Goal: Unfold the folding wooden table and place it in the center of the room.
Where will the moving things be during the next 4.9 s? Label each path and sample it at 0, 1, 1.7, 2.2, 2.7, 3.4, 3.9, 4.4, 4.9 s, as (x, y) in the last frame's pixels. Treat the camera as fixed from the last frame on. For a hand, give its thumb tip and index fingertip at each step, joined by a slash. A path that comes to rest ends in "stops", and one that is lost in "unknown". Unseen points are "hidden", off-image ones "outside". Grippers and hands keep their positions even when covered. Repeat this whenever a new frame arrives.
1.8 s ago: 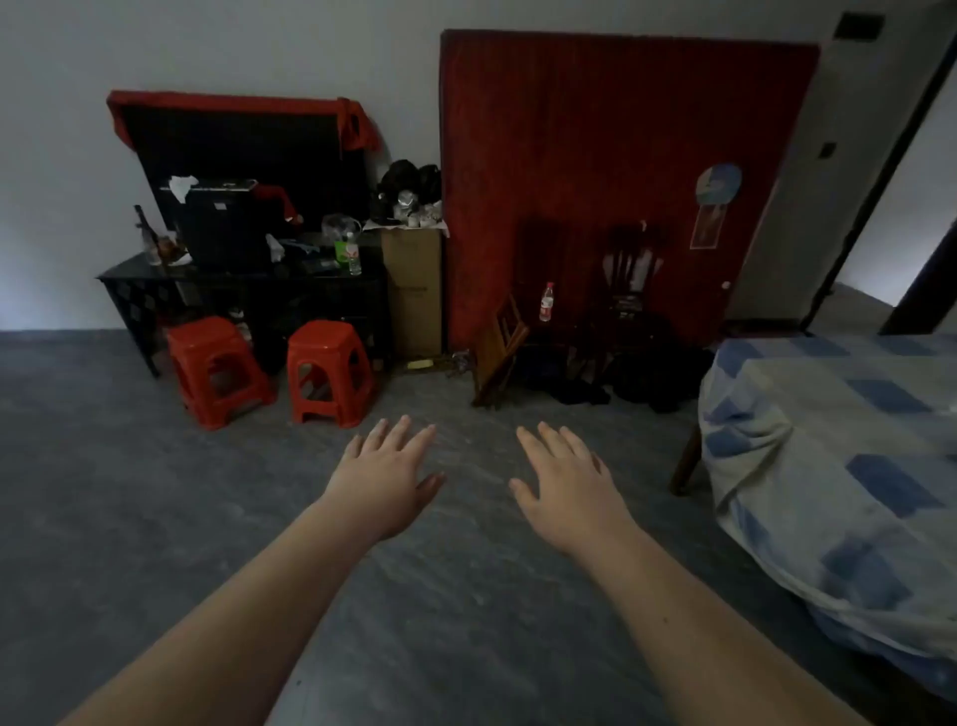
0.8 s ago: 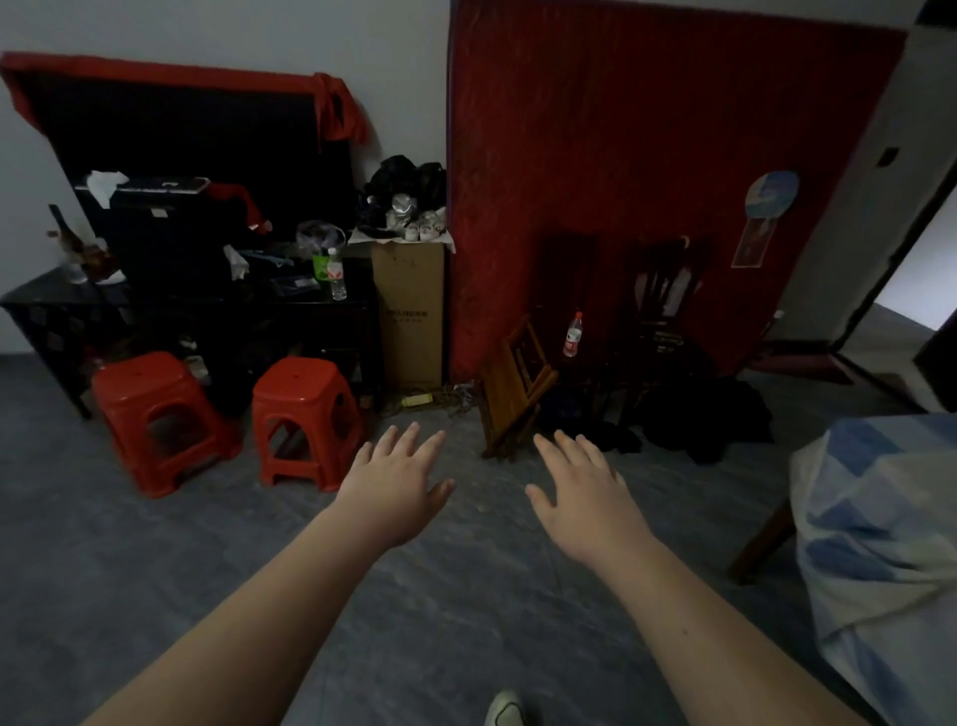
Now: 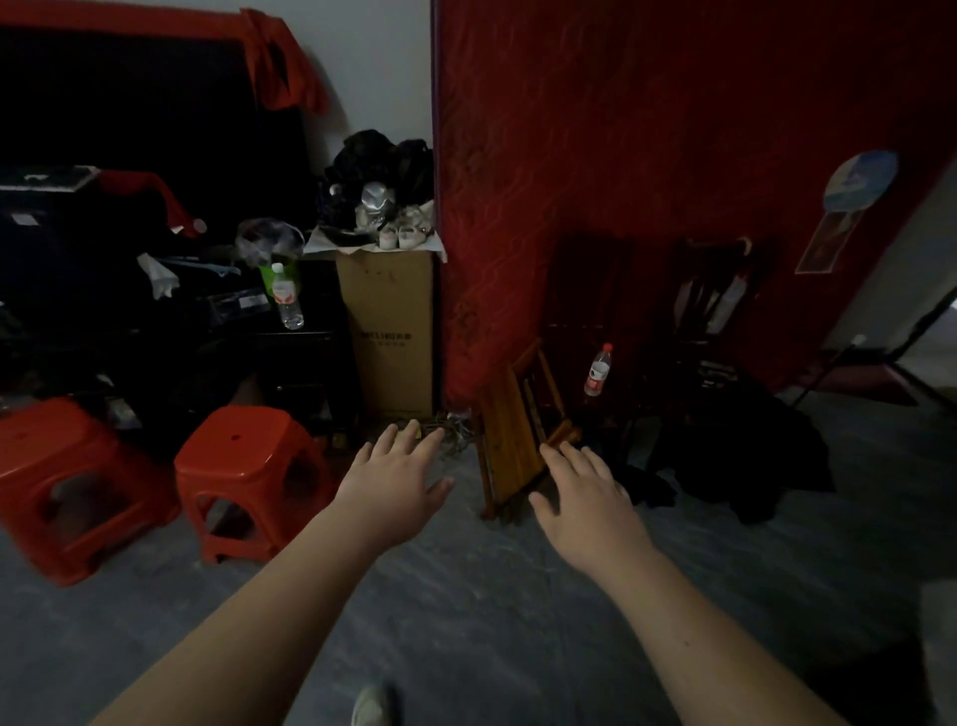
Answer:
wooden folding table: (519, 428) (519, 428) (519, 428) (515, 427) (506, 428) (488, 397) (461, 419) (396, 480) (311, 587)
left hand: (452, 473)/(439, 421) (507, 318)/(509, 303) (539, 343)/(536, 342) (540, 373)/(539, 379) (531, 364)/(528, 374) (494, 347)/(498, 347) (441, 347)/(444, 353) (348, 412)/(357, 417) (235, 536)/(242, 539)
right hand: (530, 487)/(545, 437) (543, 337)/(559, 326) (560, 362)/(565, 362) (550, 389)/(553, 395) (532, 393)/(533, 394) (516, 375)/(516, 372) (490, 358)/(485, 360) (419, 406)/(414, 408) (332, 488)/(324, 491)

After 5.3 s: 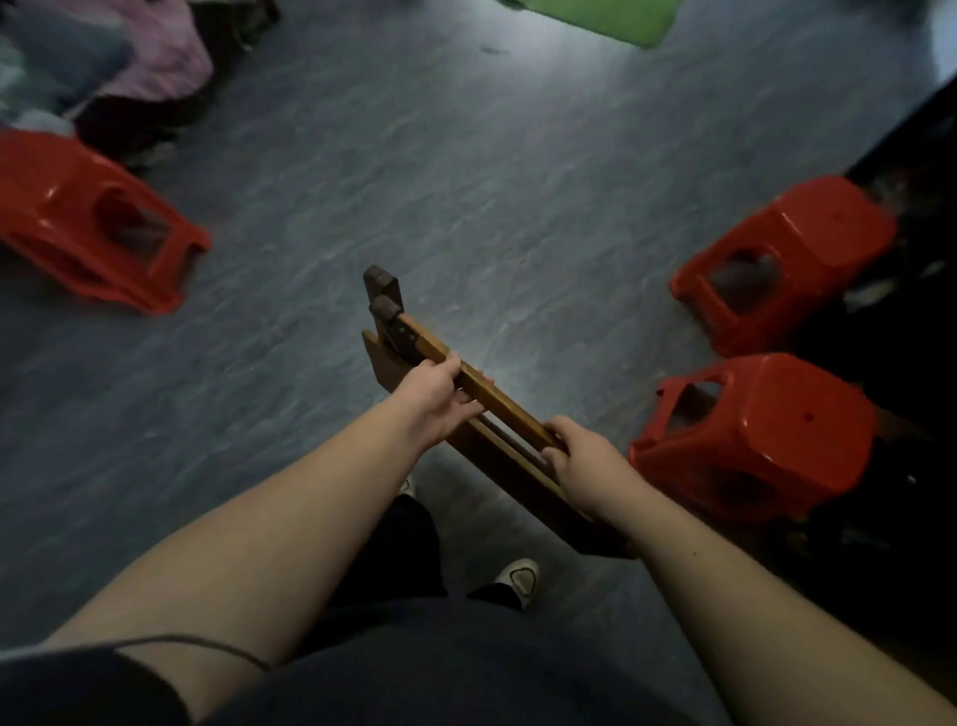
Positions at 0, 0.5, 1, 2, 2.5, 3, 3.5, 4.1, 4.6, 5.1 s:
wooden folding table: (481, 427) (350, 356) (293, 273) (378, 200) (412, 238) (415, 245) (418, 249) stops
left hand: (457, 357)/(457, 361) (276, 284)/(284, 294) (218, 180)/(228, 198) (360, 107)/(362, 108) (405, 155)/(410, 163) (404, 163)/(409, 167) (396, 167)/(400, 166) (342, 231)/(346, 220) (308, 270)/(315, 253) (292, 295)/(301, 275)
right hand: (541, 446)/(535, 439) (356, 320)/(350, 316) (292, 210)/(286, 209) (353, 151)/(358, 150) (379, 199)/(383, 193) (380, 211)/(386, 205) (378, 208)/(387, 211) (405, 239)/(418, 233) (383, 291)/(400, 279) (361, 320)/(381, 303)

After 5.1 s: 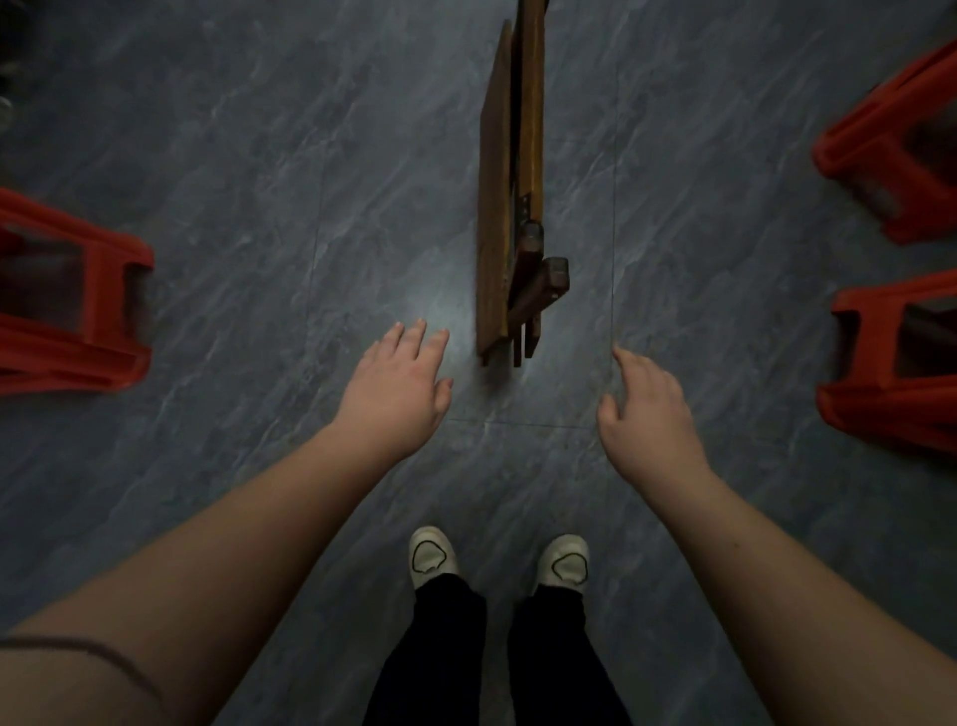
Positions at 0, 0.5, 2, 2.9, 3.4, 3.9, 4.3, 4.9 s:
wooden folding table: (514, 187) (514, 187) (511, 194) (508, 156) (537, 154) (556, 138) (577, 147) (575, 186)
left hand: (448, 376)/(438, 326) (486, 360)/(475, 319) (451, 341)/(446, 284) (390, 321)/(410, 261) (391, 296)/(431, 233) (394, 299)/(449, 224) (428, 312)/(483, 230) (442, 338)/(493, 266)
right hand: (606, 394)/(620, 347) (567, 366)/(580, 328) (576, 341)/(587, 290) (643, 323)/(643, 264) (684, 327)/(665, 265) (703, 321)/(670, 259) (695, 332)/(662, 265) (670, 362)/(638, 302)

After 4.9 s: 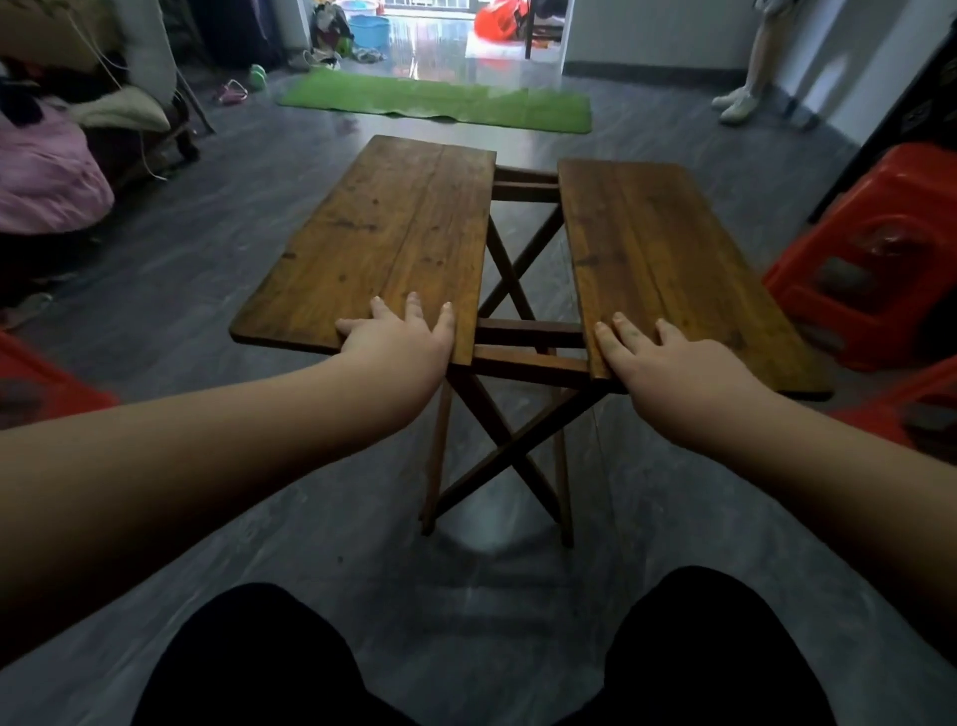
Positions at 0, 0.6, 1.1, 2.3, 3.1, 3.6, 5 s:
wooden folding table: (526, 269) (519, 292) (497, 318) (492, 340) (497, 354) stops
left hand: (393, 381)/(445, 299) (416, 412)/(461, 339) (420, 475)/(451, 392) (458, 461)/(470, 403) (460, 475)/(467, 394) (463, 473)/(472, 398) (457, 415)/(470, 355)
right hand: (651, 381)/(597, 319) (603, 411)/(563, 343) (531, 464)/(510, 392) (516, 460)/(508, 403) (546, 480)/(519, 402) (503, 471)/(504, 410) (485, 411)/(498, 361)

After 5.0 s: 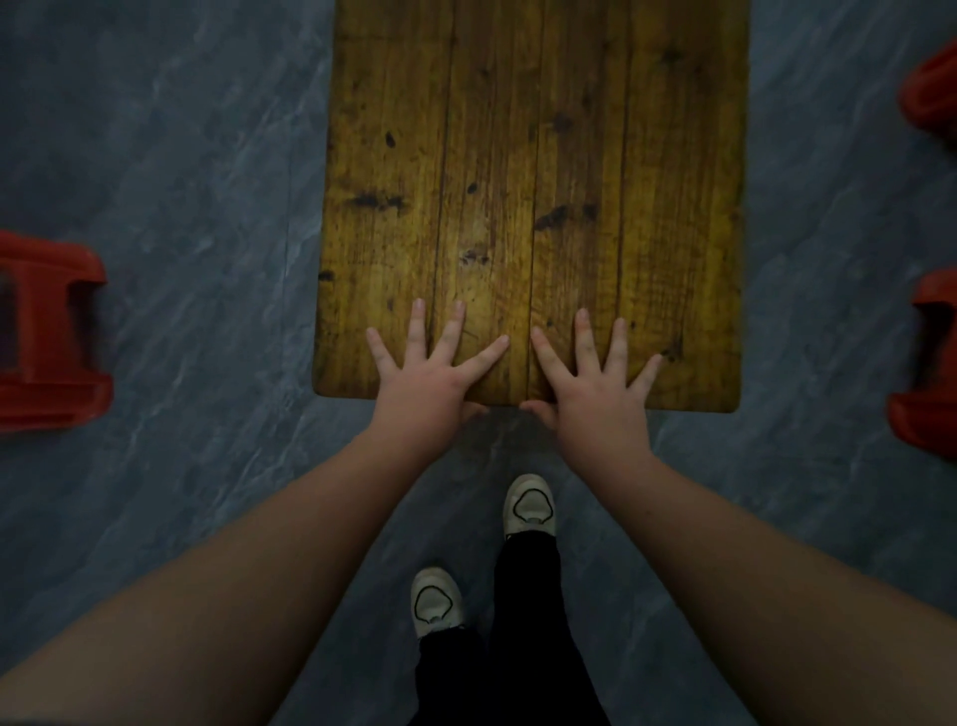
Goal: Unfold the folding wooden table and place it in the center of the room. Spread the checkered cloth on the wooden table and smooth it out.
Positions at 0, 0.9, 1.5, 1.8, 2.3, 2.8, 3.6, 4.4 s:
left hand: (487, 402)/(504, 329) (495, 356)/(512, 278) (494, 198)/(486, 127) (503, 163)/(498, 62) (502, 171)/(498, 71) (494, 152)/(488, 75) unknown
right hand: (521, 402)/(540, 329) (527, 348)/(547, 274) (572, 213)/(589, 147) (562, 154)/(586, 77) (559, 166)/(585, 87) (565, 142)/(584, 82) unknown

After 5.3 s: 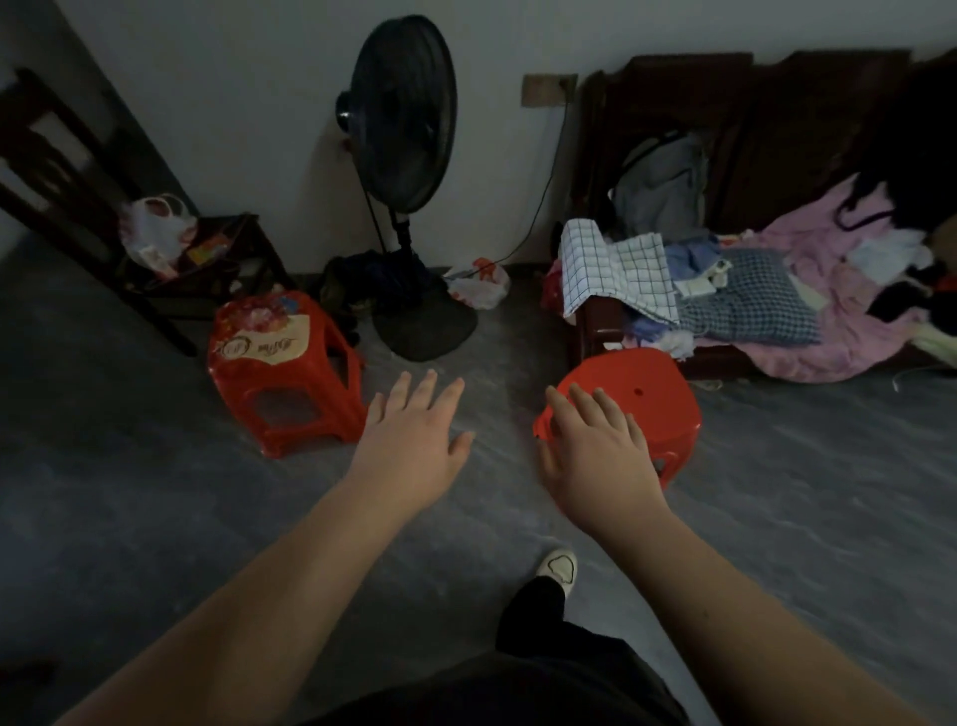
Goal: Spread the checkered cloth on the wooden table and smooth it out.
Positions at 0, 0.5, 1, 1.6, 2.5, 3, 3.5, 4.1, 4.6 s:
white checkered cloth: (616, 275) (616, 275) (616, 275) (616, 275) (599, 244) (634, 235) (715, 427) outside outside
left hand: (471, 424)/(458, 367) (576, 277)/(566, 244) (573, 251)/(572, 238) (560, 306)/(553, 308) (576, 231)/(573, 233) (670, 196)/(670, 195) (818, 374)/(818, 366) outside outside
right hand: (539, 438)/(552, 386) (641, 283)/(651, 250) (621, 247)/(632, 233) (586, 290)/(595, 276) (590, 261)/(603, 238) (657, 233)/(677, 228) (737, 470)/(756, 462) outside outside

